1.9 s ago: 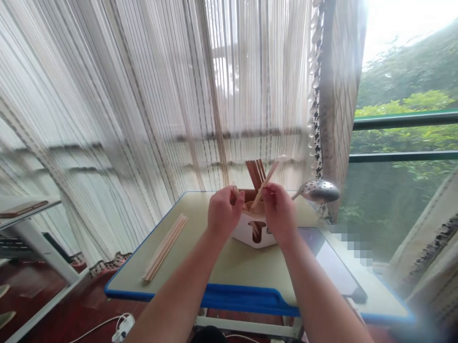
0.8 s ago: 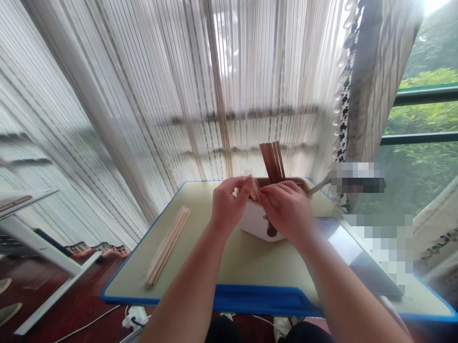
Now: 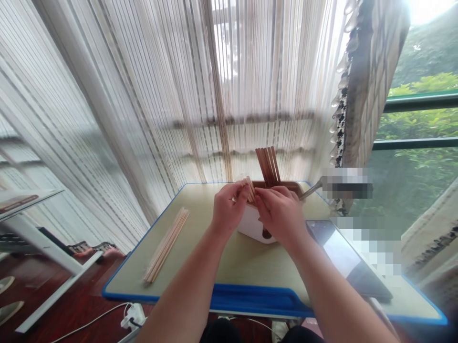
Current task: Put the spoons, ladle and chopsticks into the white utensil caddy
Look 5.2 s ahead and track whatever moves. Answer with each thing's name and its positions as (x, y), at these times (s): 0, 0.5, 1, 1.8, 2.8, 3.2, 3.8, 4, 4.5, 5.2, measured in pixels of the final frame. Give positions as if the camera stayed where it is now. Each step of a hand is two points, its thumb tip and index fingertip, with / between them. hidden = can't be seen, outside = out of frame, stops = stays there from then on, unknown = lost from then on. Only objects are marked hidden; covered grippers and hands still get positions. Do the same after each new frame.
wrapped pair of light wooden chopsticks: hidden hidden hidden (173, 243) (179, 247) (186, 233) (218, 227) (226, 220) (242, 212) (344, 179)
left hand: (248, 187)/(249, 188) (250, 188)/(248, 189) (243, 189)/(238, 185) (182, 240)/(187, 235) (177, 240)/(182, 238) (192, 230)/(194, 226) (211, 239)/(214, 227) (213, 236)/(214, 232) (217, 240)/(218, 229) (221, 234)/(221, 233)
right hand: (258, 197)/(255, 190) (260, 196)/(257, 194) (261, 197)/(259, 192) (219, 247)/(217, 244) (219, 251)/(216, 247) (220, 246)/(216, 240) (232, 227)/(230, 223) (247, 214)/(247, 211) (249, 212)/(250, 212) (339, 184)/(337, 176)

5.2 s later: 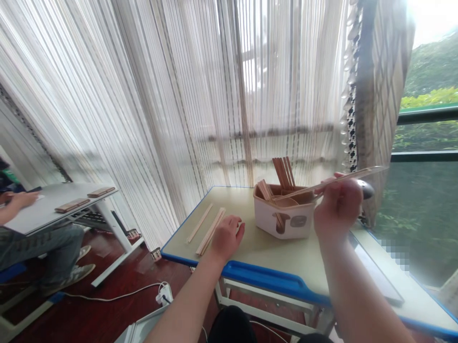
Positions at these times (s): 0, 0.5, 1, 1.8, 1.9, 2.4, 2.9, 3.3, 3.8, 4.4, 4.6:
wrapped pair of light wooden chopsticks: (335, 183) (273, 193) (271, 192) (267, 194) (267, 194) (265, 193) (265, 191) (265, 196) (260, 201) (259, 198) (258, 195)
wrapped pair of light wooden chopsticks: (210, 231) (210, 231) (210, 231) (210, 231) (210, 231) (210, 230) (214, 231) (214, 231) (211, 229) (210, 195) (219, 177)
left hand: (242, 224)/(241, 224) (240, 225)/(241, 224) (240, 226)/(241, 228) (237, 225)/(238, 226) (233, 224)/(232, 222) (221, 227)/(222, 225) (219, 227)/(222, 226) (217, 226)/(220, 226) (216, 223)/(219, 222) (214, 197)/(214, 192) (218, 172)/(216, 170)
right hand: (330, 186)/(330, 181) (276, 197)/(272, 189) (275, 198)/(273, 195) (274, 200)/(271, 196) (274, 200)/(271, 197) (273, 203)/(269, 197) (270, 203)/(270, 195) (270, 205)/(269, 198) (269, 209)/(266, 207) (268, 208)/(264, 206) (267, 207)/(264, 205)

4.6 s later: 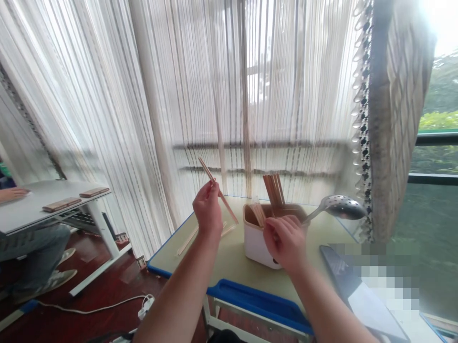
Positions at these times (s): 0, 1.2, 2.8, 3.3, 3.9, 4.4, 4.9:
wrapped pair of light wooden chopsticks: (217, 190) (250, 215) (247, 211) stops
wrapped pair of light wooden chopsticks: (220, 236) hidden hidden (222, 212) (223, 211) (245, 211) (237, 215)
left hand: (216, 185)/(214, 182) (249, 198)/(247, 197) unknown
right hand: (269, 228)/(265, 226) (276, 226)/(273, 223) (266, 240)/(263, 235) (261, 242)/(256, 234) (250, 246)/(251, 229) (272, 233)/(268, 225) (262, 242)/(254, 233)

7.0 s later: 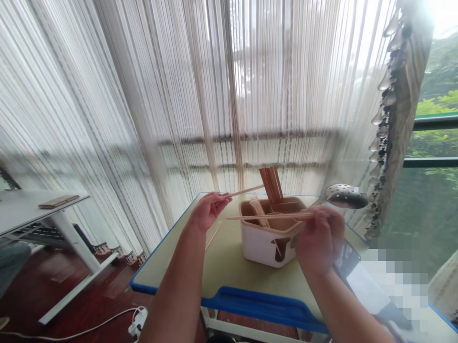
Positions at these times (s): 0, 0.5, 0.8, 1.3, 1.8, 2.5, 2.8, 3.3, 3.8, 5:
wrapped pair of light wooden chopsticks: (236, 193) (234, 224) (229, 228) (231, 182) (224, 177) (224, 175) (227, 171) (233, 164) (251, 179) (247, 210)
wrapped pair of light wooden chopsticks: (272, 216) (287, 212) (305, 147) (256, 171) (244, 214) (241, 207) (241, 215) stops
left hand: (224, 199)/(221, 197) (242, 230)/(242, 226) (237, 232)/(238, 229) (232, 200)/(229, 197) (235, 198)/(235, 193) (233, 199)/(234, 194) (229, 200)/(229, 187) (235, 203)/(226, 185) (235, 197)/(240, 189) (228, 197)/(232, 194)
right hand: (320, 212)/(319, 214) (350, 204)/(353, 199) (359, 130)/(362, 110) (267, 139)/(264, 138) (242, 194)/(240, 194) (242, 185)/(239, 183) (227, 167)/(227, 162) (226, 162)/(228, 165) (243, 170)/(246, 167) (247, 194)/(243, 195)

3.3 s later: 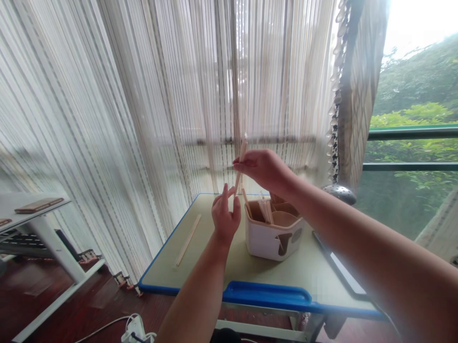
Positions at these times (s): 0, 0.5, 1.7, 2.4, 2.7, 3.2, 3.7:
wrapped pair of light wooden chopsticks: (240, 167) (253, 178) (249, 204) (249, 205) (245, 201) (243, 200) hidden
left hand: (238, 200)/(230, 184) (237, 195)/(240, 188) (230, 195)/(233, 193) (239, 198)/(245, 196) (243, 198)/(244, 195) (243, 197)/(242, 197) (201, 197)/(202, 195)
right hand: (235, 165)/(235, 167) (246, 172)/(249, 169) (248, 191)/(245, 192) (249, 193)/(247, 187) (245, 189)/(240, 184) (245, 187)/(240, 187) (226, 218)/(213, 208)

